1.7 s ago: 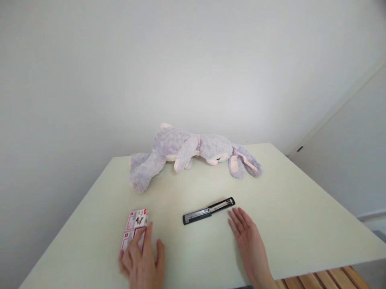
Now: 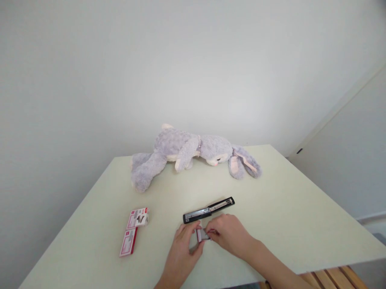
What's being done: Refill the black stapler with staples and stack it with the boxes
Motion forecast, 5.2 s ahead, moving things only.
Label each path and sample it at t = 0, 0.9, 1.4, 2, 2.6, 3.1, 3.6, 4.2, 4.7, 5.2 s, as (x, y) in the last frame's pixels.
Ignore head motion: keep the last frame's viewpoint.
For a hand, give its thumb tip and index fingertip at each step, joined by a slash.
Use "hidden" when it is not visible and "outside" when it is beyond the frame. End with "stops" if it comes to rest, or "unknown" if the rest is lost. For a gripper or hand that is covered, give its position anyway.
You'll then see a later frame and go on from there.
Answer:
red and white staple box: (203, 234) (214, 235) (210, 238) stops
left hand: (199, 243)/(201, 225) (202, 239)/(204, 231) (192, 224)/(193, 215) (196, 227)/(196, 218) (196, 221)/(197, 222) (195, 224)/(198, 222) (197, 228)/(200, 224) (197, 227)/(200, 221) (197, 230)/(197, 222) (194, 231)/(193, 222)
right hand: (213, 235)/(211, 240) (221, 242)/(216, 237) (206, 224)/(203, 224) (207, 219)/(204, 215) (204, 219)/(202, 224) (204, 217)/(203, 224) (204, 217)/(205, 225) (204, 220)/(202, 218) (204, 224)/(198, 223) (214, 224)/(215, 229)

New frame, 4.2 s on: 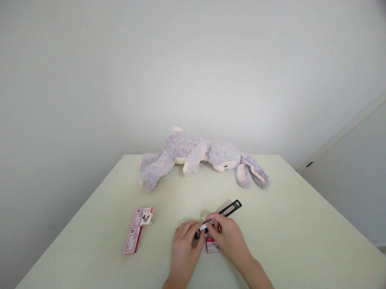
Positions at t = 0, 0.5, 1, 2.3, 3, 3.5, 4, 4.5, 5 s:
black stapler: (218, 218) (217, 218) (218, 218) (218, 228) (215, 231) stops
red and white staple box: (213, 245) (213, 245) (213, 245) (204, 239) (208, 240) (208, 240) hidden hidden hidden
red and white staple box: (132, 240) (132, 240) (132, 240) (132, 240) (139, 248) (201, 235) (206, 238) (206, 238) hidden
red and white staple box: (138, 218) (138, 218) (138, 218) (138, 218) (138, 218) (138, 218) (150, 231) (164, 246) (207, 239)
left hand: (201, 232)/(205, 226) (201, 234)/(202, 226) (197, 236)/(197, 226) (197, 253)/(205, 226) (142, 249)/(135, 232) (200, 247)/(203, 226) (156, 216)/(158, 202) (159, 260)/(168, 233) (207, 250)/(215, 227)
right hand: (209, 225)/(206, 223) (209, 229)/(202, 228) (219, 231)/(220, 235) (219, 226)/(216, 218) (215, 229)/(214, 221) stops

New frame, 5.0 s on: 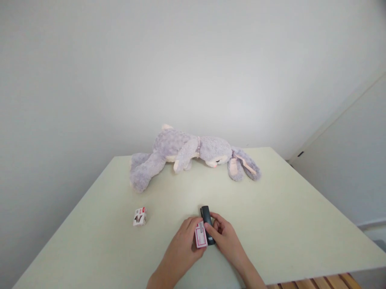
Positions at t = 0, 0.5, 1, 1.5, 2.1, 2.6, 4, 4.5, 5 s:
black stapler: (207, 225) (208, 225) (207, 225) (232, 218) (257, 210) stops
red and white staple box: (200, 234) (200, 234) (198, 233) (226, 226) (251, 218) stops
small white box with a black picture: (139, 216) (139, 216) (195, 213) (219, 207) (242, 200) stops
left hand: (199, 246)/(207, 223) (130, 215)/(126, 215) (192, 214)/(194, 212) (218, 222)/(225, 216) (206, 214)/(210, 208) (188, 231)/(190, 212) stops
right hand: (207, 223)/(206, 215) (208, 249)/(213, 223) (205, 246)/(207, 215) (231, 237)/(227, 215) (272, 229)/(268, 224) (207, 227)/(204, 208) stops

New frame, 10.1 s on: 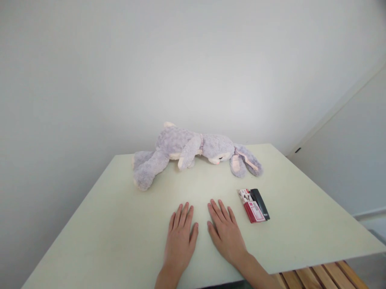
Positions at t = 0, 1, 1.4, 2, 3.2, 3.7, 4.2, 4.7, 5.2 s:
black stapler: (260, 204) (260, 204) (260, 204) (202, 223) (225, 221) (206, 224) (213, 218) stops
red and white staple box: hidden hidden hidden hidden (191, 232) (200, 239) (200, 239) (206, 240) (196, 242)
red and white staple box: (255, 211) (255, 211) (255, 211) hidden (173, 190) stops
small white box with a black picture: (245, 195) (245, 195) (245, 195) (192, 210) (192, 201) stops
left hand: (196, 226)/(196, 207) (200, 229)/(205, 217) (241, 209)/(241, 204) unknown
right hand: (212, 223)/(208, 204) (227, 223)/(221, 214) (267, 197)/(261, 196) (203, 218)/(199, 215) (227, 225)/(225, 211) (202, 229)/(200, 220) (243, 206)/(233, 203) (213, 231)/(215, 242) (201, 235)/(198, 234)

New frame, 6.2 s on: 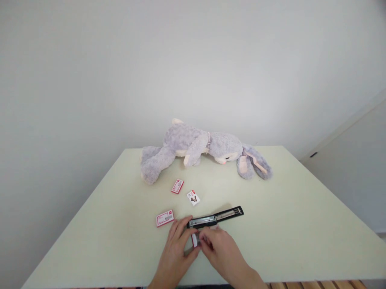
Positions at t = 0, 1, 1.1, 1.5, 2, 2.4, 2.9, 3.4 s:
black stapler: (216, 217) (215, 217) (214, 217) (200, 221) (214, 214) (217, 214) (207, 202) (203, 220)
red and white staple box: (197, 239) (207, 234) (207, 234) (207, 234) (167, 231) (175, 210) (187, 228) (188, 219)
red and white staple box: (165, 218) (165, 218) (165, 218) (165, 218) (165, 218) (171, 221) (180, 224) (181, 217)
red and white staple box: (177, 186) (177, 186) (177, 186) (177, 186) (177, 186) (177, 186) (180, 206) (181, 201)
left hand: (193, 245)/(199, 233) (203, 245)/(202, 227) (203, 244)/(202, 226) (202, 244)/(203, 230) (164, 238)/(163, 223) (177, 210)/(175, 192) (189, 226)/(182, 212) (193, 218)/(185, 206)
right hand: (203, 240)/(199, 243) (232, 221)/(231, 208) (227, 218)/(224, 209) (203, 227)/(201, 222) (219, 219)/(216, 216) (221, 219)/(220, 216) (208, 203)/(211, 200) (201, 215)/(204, 214)

